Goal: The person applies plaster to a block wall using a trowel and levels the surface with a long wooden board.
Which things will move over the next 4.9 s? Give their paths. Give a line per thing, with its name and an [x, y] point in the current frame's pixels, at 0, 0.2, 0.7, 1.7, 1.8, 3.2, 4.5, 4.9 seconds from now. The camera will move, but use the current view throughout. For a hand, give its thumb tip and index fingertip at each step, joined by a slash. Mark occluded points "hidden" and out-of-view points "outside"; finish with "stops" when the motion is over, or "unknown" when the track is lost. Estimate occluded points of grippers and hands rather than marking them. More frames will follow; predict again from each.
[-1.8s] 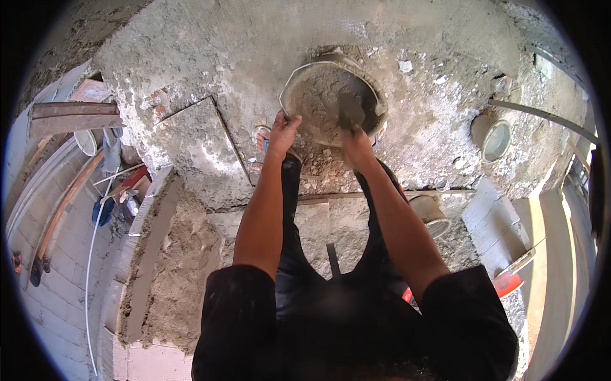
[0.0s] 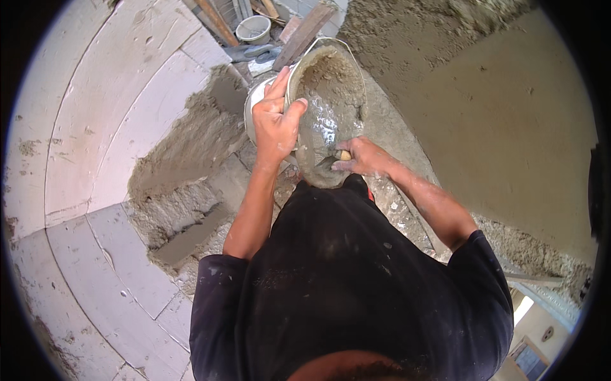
mortar-coated white bucket with wire handle: [321, 116] [290, 97] [320, 62] [367, 26] [365, 28] [328, 27] [361, 41] [355, 62]
steel trowel with wooden handle: [331, 160] [317, 126] outside [357, 80] [354, 86] hidden [355, 98] [383, 24]
left hand: [300, 104]/[301, 81] [261, 106]/[255, 83] [273, 97]/[263, 81] [325, 45]/[319, 29] [323, 47]/[317, 30] [290, 68]/[275, 54] [310, 59]/[307, 44] [300, 79]/[291, 65]
right hand: [341, 162]/[345, 154] [344, 144]/[349, 136] [396, 20]/[398, 8] [378, 100]/[376, 94] [376, 103]/[374, 98] unknown

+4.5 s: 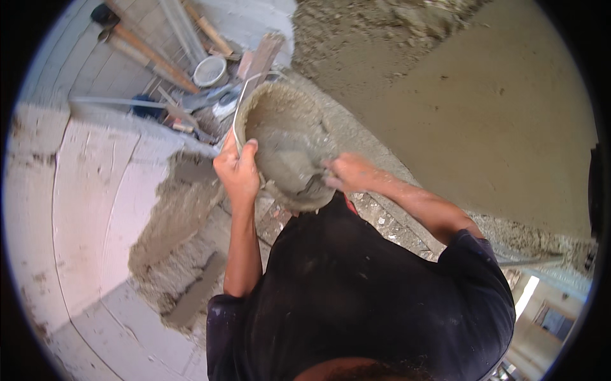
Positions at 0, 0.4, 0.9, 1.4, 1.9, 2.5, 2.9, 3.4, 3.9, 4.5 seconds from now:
mortar-coated white bucket with wire handle: [284, 146] [292, 146] [303, 123] [330, 146] [324, 168] [285, 136] [291, 106] [314, 109] [288, 140] [280, 125]
steel trowel with wooden handle: [305, 171] [309, 101] hidden [341, 166] [345, 194] outside hidden [325, 128] [302, 177] [298, 40]
left hand: [252, 144]/[247, 123] [253, 153]/[241, 139] [271, 141]/[259, 126] [302, 144]/[297, 119] [294, 165]/[286, 140] [252, 148]/[237, 131] [257, 124]/[243, 112] [283, 103]/[279, 79] [267, 126]/[267, 104] [242, 136]/[233, 121]
right hand: [329, 179]/[328, 169] [354, 108]/[354, 89] unknown

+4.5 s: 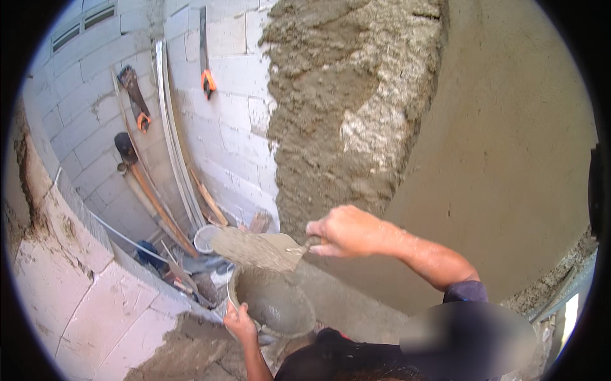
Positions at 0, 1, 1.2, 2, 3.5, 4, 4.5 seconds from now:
mortar-coated white bucket with wire handle: [273, 301] [291, 312] [291, 323] [282, 314] [281, 286] [290, 303] [281, 312]
steel trowel with wooden handle: [277, 250] [310, 315] [315, 295] [285, 343] [345, 186] [309, 277] [289, 341]
left hand: [243, 308]/[236, 295] [280, 308]/[276, 289] [268, 309]/[269, 294] [255, 310]/[256, 295] [256, 287]/[251, 272] [262, 289]/[267, 272] [255, 303]/[257, 288]
right hand: [317, 250]/[316, 236] [328, 330]/[329, 322] [341, 314]/[342, 309] [305, 356]/[307, 348] [380, 198]/[383, 193] [334, 297]/[333, 291] [308, 351]/[313, 344]

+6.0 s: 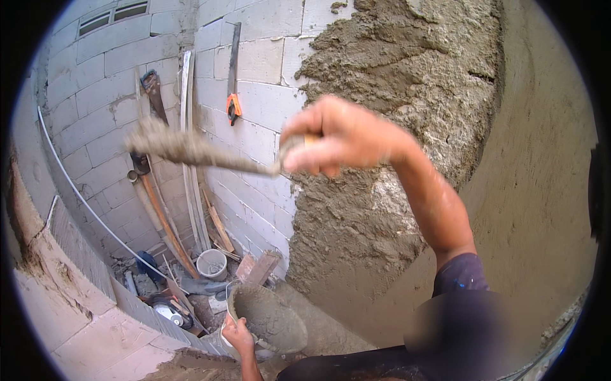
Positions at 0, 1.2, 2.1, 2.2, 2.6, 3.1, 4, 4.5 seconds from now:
mortar-coated white bucket with wire handle: [268, 318] [280, 325] [270, 322] [270, 326] [291, 354] [292, 374] [270, 353] [264, 325]
steel trowel with wooden handle: [243, 164] [294, 343] [408, 71] [393, 147] [291, 344] [314, 347] [291, 351] [234, 184]
left hand: [243, 322]/[236, 308] [256, 318]/[255, 304] [241, 325]/[237, 313] [241, 329]/[238, 317] [263, 338]/[269, 323] [261, 358]/[267, 348] [234, 343]/[234, 330] [238, 326]/[234, 317]
right hand: [291, 162]/[296, 162] [315, 352]/[315, 342] [423, 101]/[420, 106] [413, 173]/[410, 170] [315, 369]/[313, 362] [330, 375]/[331, 367] [316, 365]/[327, 358] [303, 177]/[317, 168]

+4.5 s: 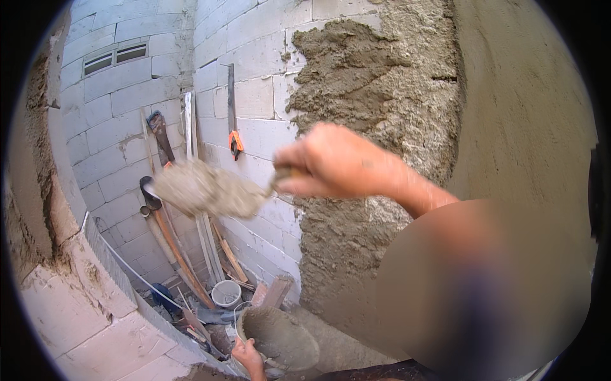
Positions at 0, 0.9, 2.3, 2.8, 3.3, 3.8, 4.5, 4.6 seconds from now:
mortar-coated white bucket with wire handle: [278, 338] [301, 344] [293, 348] [286, 328] [303, 320] [307, 355] [320, 363] [325, 362]
steel trowel with wooden handle: [239, 193] [339, 345] [315, 318] outside [382, 247] [327, 365] [334, 331] [334, 338]
left hand: [252, 340]/[249, 331] [279, 337]/[280, 324] [254, 351]/[252, 341] [256, 329]/[255, 325] [275, 321]/[272, 307] [275, 341]/[282, 330] [295, 350]/[300, 337] [301, 350]/[306, 339]
right hand: [289, 184]/[301, 177] [362, 348]/[361, 341] [349, 329]/[352, 317] [299, 3]/[289, 18] [399, 260]/[398, 260] [342, 368]/[341, 360] [352, 358]/[352, 352] [355, 357]/[357, 351]

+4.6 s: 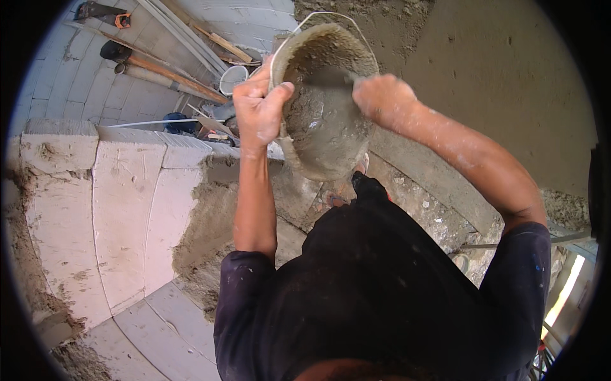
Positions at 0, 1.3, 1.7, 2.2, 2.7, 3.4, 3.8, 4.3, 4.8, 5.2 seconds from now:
mortar-coated white bucket with wire handle: [325, 101] [280, 97] [278, 62] [275, 82] [293, 76] [283, 68] [286, 69] [301, 100] [384, 158] [440, 160]
steel trowel with wooden handle: [339, 78] hidden hidden [315, 68] [334, 115] outside hidden [382, 120] [380, 186] [433, 188]
left hand: [286, 87]/[291, 72] [254, 111]/[255, 111] [252, 81]/[256, 83] [258, 82]/[255, 63] [279, 67]/[275, 40] [249, 81]/[243, 71] [252, 86]/[257, 84] [271, 100]/[270, 86] [359, 121]/[369, 109] [414, 125]/[421, 112]

